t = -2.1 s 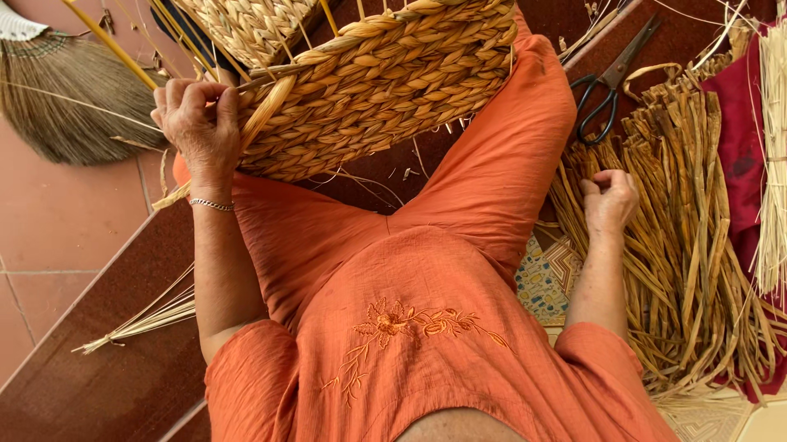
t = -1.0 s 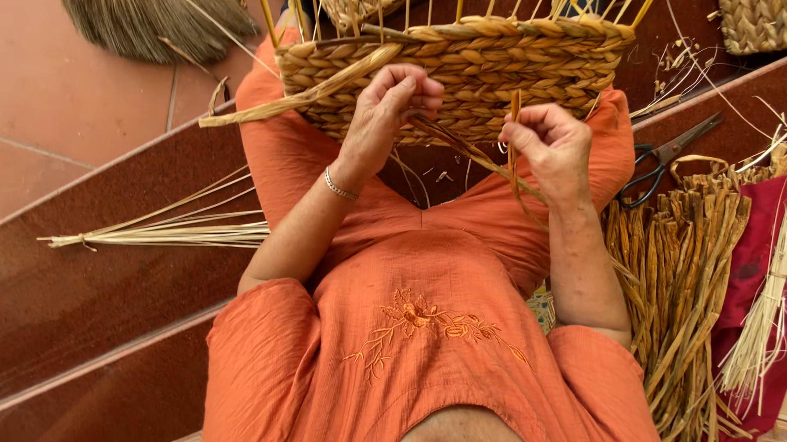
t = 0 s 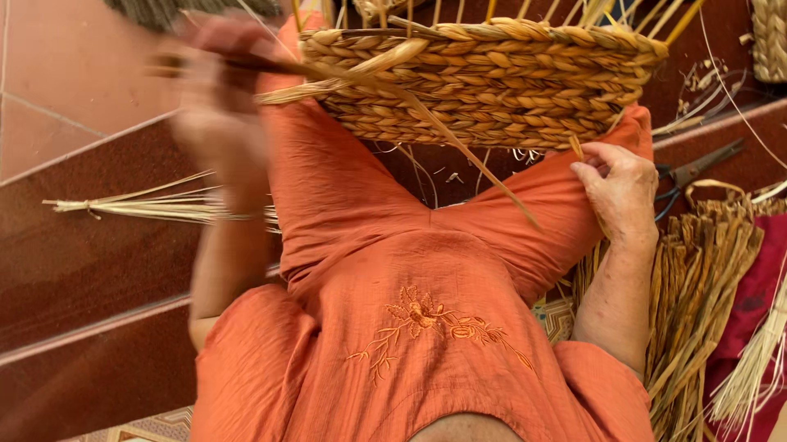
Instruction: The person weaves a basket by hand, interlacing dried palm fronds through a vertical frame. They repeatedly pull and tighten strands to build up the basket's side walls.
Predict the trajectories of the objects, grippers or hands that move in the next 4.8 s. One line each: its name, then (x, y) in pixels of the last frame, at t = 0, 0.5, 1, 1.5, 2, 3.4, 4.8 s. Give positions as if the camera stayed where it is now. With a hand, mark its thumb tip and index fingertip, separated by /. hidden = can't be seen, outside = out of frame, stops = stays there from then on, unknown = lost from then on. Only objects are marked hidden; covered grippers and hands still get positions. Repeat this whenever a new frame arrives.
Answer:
partly woven basket with yellow frame: (480, 81) (484, 77) (463, 61) (478, 64) (479, 67) (483, 64) (491, 66)
long dried brown frond: (400, 96) (325, 61) (259, 30) (264, 37) (344, 18) outside outside
dried golden frond: (578, 150) (583, 173) stops
right hand: (581, 162)/(591, 143) (447, 30)/(447, 10) (397, 17)/(398, 11) outside (383, 18)/(374, 5) outside (372, 8)/(368, 6)

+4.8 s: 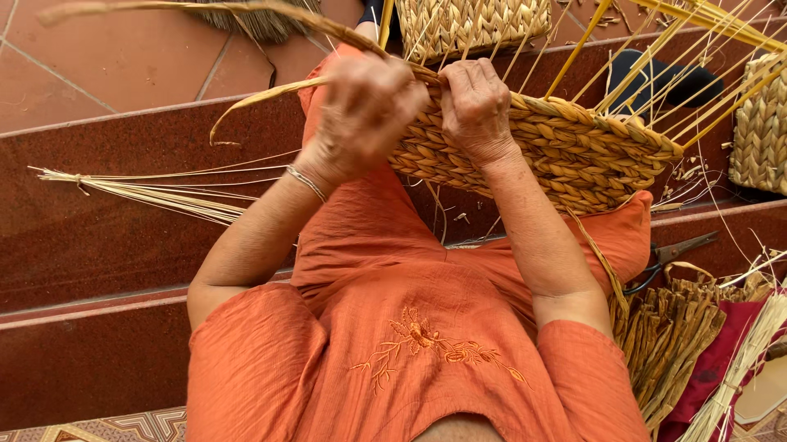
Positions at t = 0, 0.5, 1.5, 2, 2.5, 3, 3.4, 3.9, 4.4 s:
long dried brown frond: (295, 15) (434, 28) (394, 78) hidden hidden hidden hidden hidden hidden
left hand: (405, 90)/(412, 88) (460, 25)/(456, 27) (373, 83)/(366, 72) (355, 55)/(361, 46) (431, 35)/(428, 32) (379, 67)/(379, 35) (343, 66)/(337, 54) (349, 65)/(344, 56) (419, 25)/(414, 8)
right hand: (448, 74)/(447, 72) (457, 76)/(460, 73) (440, 56)/(456, 39) (426, 83)/(427, 68) (440, 67)/(437, 68) (421, 72)/(421, 73) (428, 58)/(442, 34) (408, 79)/(408, 66) (423, 65)/(419, 62)

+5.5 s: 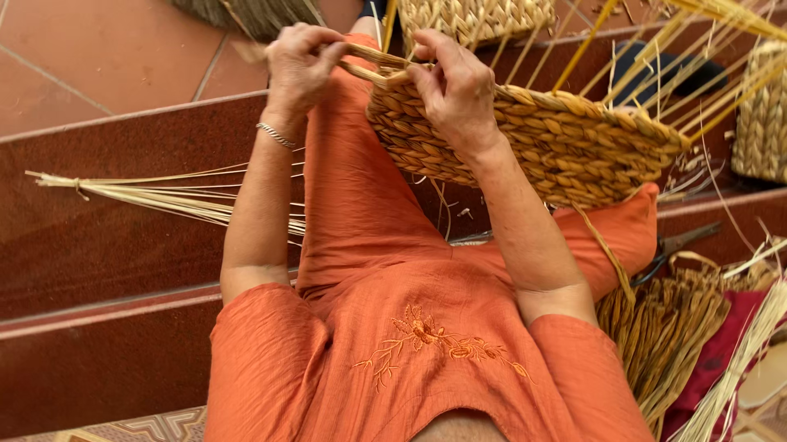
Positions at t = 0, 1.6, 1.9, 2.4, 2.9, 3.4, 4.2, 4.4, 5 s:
partly woven basket with yellow frame: (526, 138) (522, 121) (511, 114) (519, 116) (515, 120) (517, 129) (514, 125) (515, 127) (522, 124)
left hand: (346, 42)/(340, 38) (357, 25)/(354, 14) (406, 44)/(394, 41) (387, 66)/(387, 52) (328, 64)/(308, 60) (389, 4)/outside outside (245, 93)/(302, 80) (378, 58)/(389, 61)
right hand: (417, 59)/(419, 45) (427, 35)/(426, 28) (424, 59)/(427, 54) (424, 28)/(432, 5) (401, 60)/(399, 42) (418, 25)/(420, 6) (424, 65)/(419, 60) (425, 54)/(403, 78) (459, 71)/(455, 66)

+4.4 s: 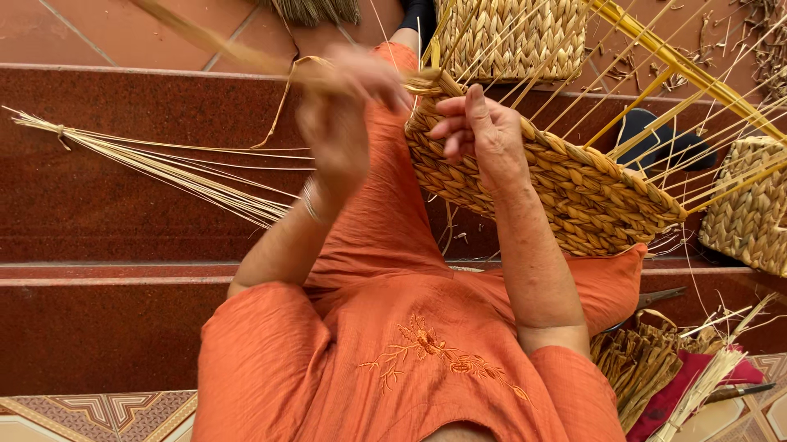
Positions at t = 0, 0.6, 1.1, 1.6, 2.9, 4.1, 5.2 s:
partly woven basket with yellow frame: (541, 178) (542, 176) (537, 177) (518, 181) (507, 156) (552, 178) (546, 180)
left hand: (320, 92)/(378, 93) (419, 83)/(425, 88) (428, 64)/(432, 63) (461, 58)/(464, 42) (481, 75)/(481, 73) (477, 77)/(476, 69) (477, 89)/(481, 79)
right hand: (475, 93)/(444, 109) (498, 116)/(492, 109) (499, 121)/(496, 121) (473, 69)/(475, 62) (612, 152)/(591, 151) (573, 132)/(571, 137) (560, 119)/(567, 116)

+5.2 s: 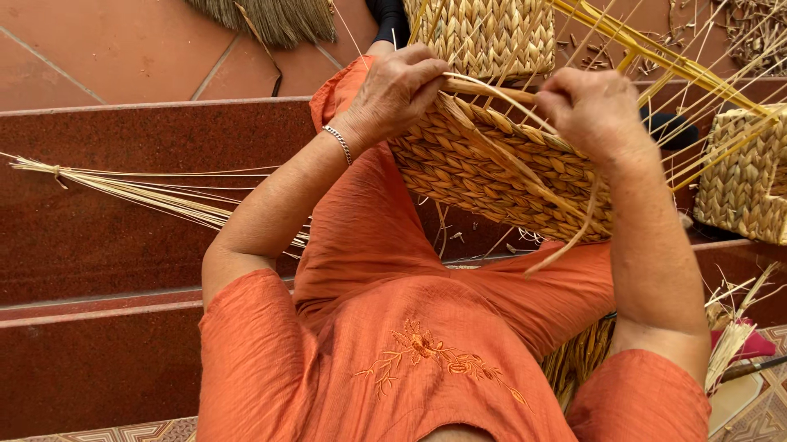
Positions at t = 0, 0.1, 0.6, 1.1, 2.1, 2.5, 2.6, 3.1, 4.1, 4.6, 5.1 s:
left hand: (443, 80)/(446, 71) (437, 85)/(441, 74) (432, 44)/(434, 35) (453, 60)/(460, 62) (445, 95)/(441, 91) (455, 62)/(453, 37) (460, 55)/(469, 24) (460, 107)/(467, 91) (467, 67)/(482, 27) (475, 106)/(498, 89) (496, 99)/(499, 87)
right hand: (530, 100)/(537, 97) (500, 103)/(510, 97) (488, 115)/(494, 117) (493, 142)/(496, 131) (470, 84)/(497, 82) (481, 107)/(494, 100) (479, 128)/(502, 111) (541, 84)/(542, 86) (481, 136)/(508, 130) (548, 112)/(557, 109) (538, 114)/(547, 112)

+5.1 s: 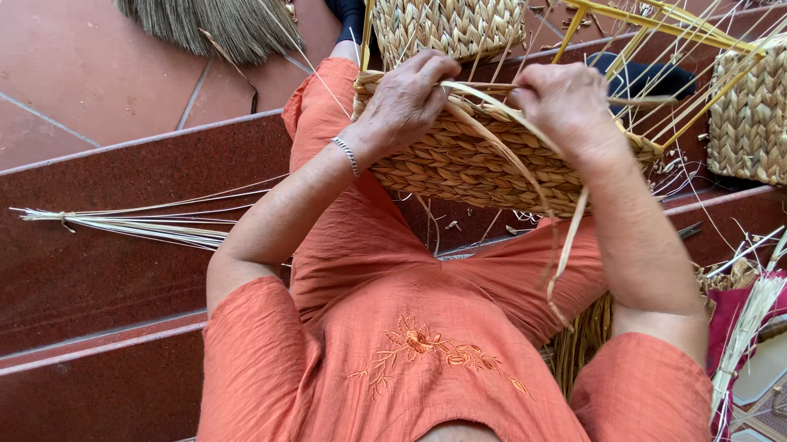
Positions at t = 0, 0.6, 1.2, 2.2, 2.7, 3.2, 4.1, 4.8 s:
partly woven basket with yellow frame: (504, 145) (504, 141) (511, 142) (507, 152) (515, 152) (506, 155) (491, 140) (521, 161)
dried tan frond: hidden hidden hidden hidden hidden hidden (599, 273) (633, 194)
left hand: (449, 86)/(448, 73) (446, 66)/(439, 34) (458, 101)/(478, 81) (447, 58)/(458, 37) (462, 99)/(459, 90) (461, 71)/(467, 47) (438, 58)/(442, 40) (454, 109)/(452, 109)
right hand: (499, 91)/(509, 87) (479, 108)/(494, 109) (527, 92)/(534, 89) (663, 100)/(666, 90) (498, 100)/(518, 97) (532, 126)/(548, 134) (596, 276)/(604, 276) (500, 122)/(506, 126)

